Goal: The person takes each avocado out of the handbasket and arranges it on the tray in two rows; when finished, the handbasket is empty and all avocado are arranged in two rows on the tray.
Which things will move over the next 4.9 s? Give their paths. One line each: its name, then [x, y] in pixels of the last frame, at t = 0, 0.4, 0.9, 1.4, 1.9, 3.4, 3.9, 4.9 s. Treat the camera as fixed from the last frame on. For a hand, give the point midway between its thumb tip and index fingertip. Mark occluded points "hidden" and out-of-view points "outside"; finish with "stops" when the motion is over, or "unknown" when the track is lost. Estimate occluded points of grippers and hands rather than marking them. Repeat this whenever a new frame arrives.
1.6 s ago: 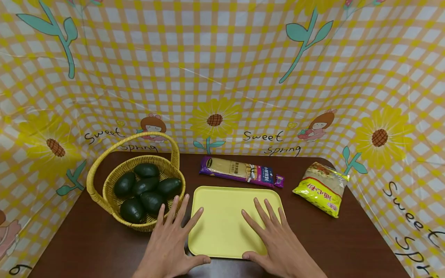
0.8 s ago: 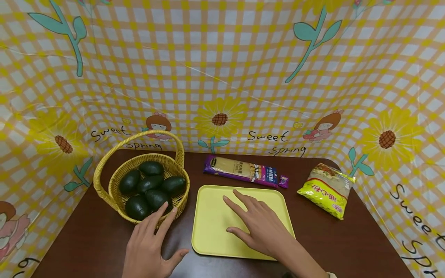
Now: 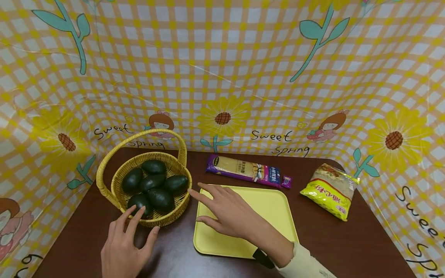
dark green avocado: [161, 199] [161, 199] [161, 199] [161, 199] [158, 202] [169, 192] [176, 188] [192, 188]
right hand: [204, 204] [186, 204] [178, 196] [171, 197] [170, 201] [177, 189] [185, 187] [202, 187]

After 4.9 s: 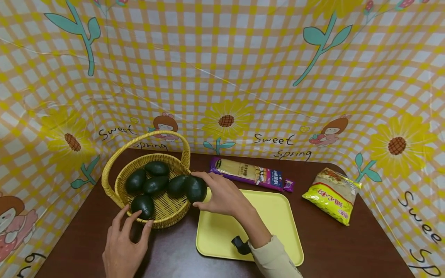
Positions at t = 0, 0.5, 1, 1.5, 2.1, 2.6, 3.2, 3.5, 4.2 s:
dark green avocado: [195, 189] [204, 192] [211, 196] [212, 198] [211, 199] [209, 197] [212, 192] stops
right hand: [205, 188] [213, 191] [219, 194] [221, 197] [221, 197] [222, 197] [221, 192] [219, 188] [202, 187]

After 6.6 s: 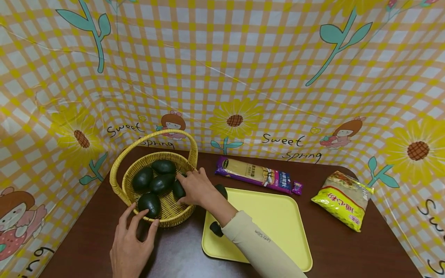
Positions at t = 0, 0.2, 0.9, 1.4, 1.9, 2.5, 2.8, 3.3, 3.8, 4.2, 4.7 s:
dark green avocado: [180, 189] [180, 190] [179, 190] [182, 188] [190, 184] [198, 186] [202, 188] [209, 191] [213, 193] [219, 193] [225, 194]
right hand: [189, 189] [189, 191] [189, 191] [191, 188] [198, 184] [205, 186] [208, 188] [215, 189] [221, 192] [226, 193] [233, 193]

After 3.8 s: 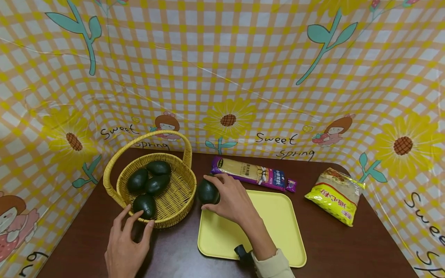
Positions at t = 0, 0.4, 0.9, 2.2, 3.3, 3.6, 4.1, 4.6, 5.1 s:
dark green avocado: [208, 192] [213, 193] [220, 193] [232, 194] [231, 198] [231, 197] stops
right hand: [215, 191] [221, 192] [228, 192] [239, 193] [240, 197] [239, 197] [240, 193] [230, 189] [210, 193]

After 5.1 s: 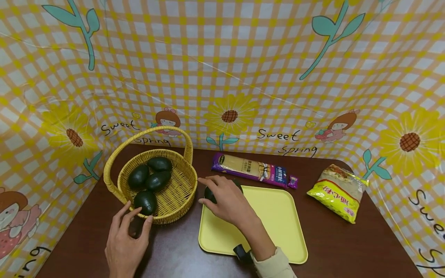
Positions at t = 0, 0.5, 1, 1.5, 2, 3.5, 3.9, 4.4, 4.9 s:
right hand: [211, 190] [195, 191] [182, 195] [170, 197] [162, 199] [156, 204] [157, 204] [158, 204] [162, 202]

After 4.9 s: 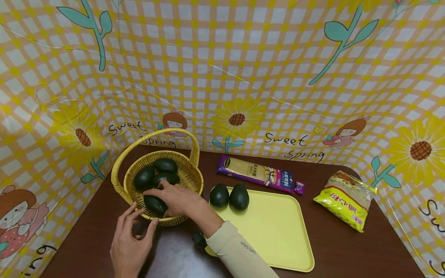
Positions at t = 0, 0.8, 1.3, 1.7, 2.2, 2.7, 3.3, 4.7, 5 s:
dark green avocado: [156, 205] [164, 197] [169, 193] [175, 191] [181, 190] [188, 189] [202, 187] [232, 183] [240, 183]
right hand: [167, 203] [175, 196] [180, 192] [184, 192] [191, 190] [198, 189] [210, 188] [241, 185] [249, 185]

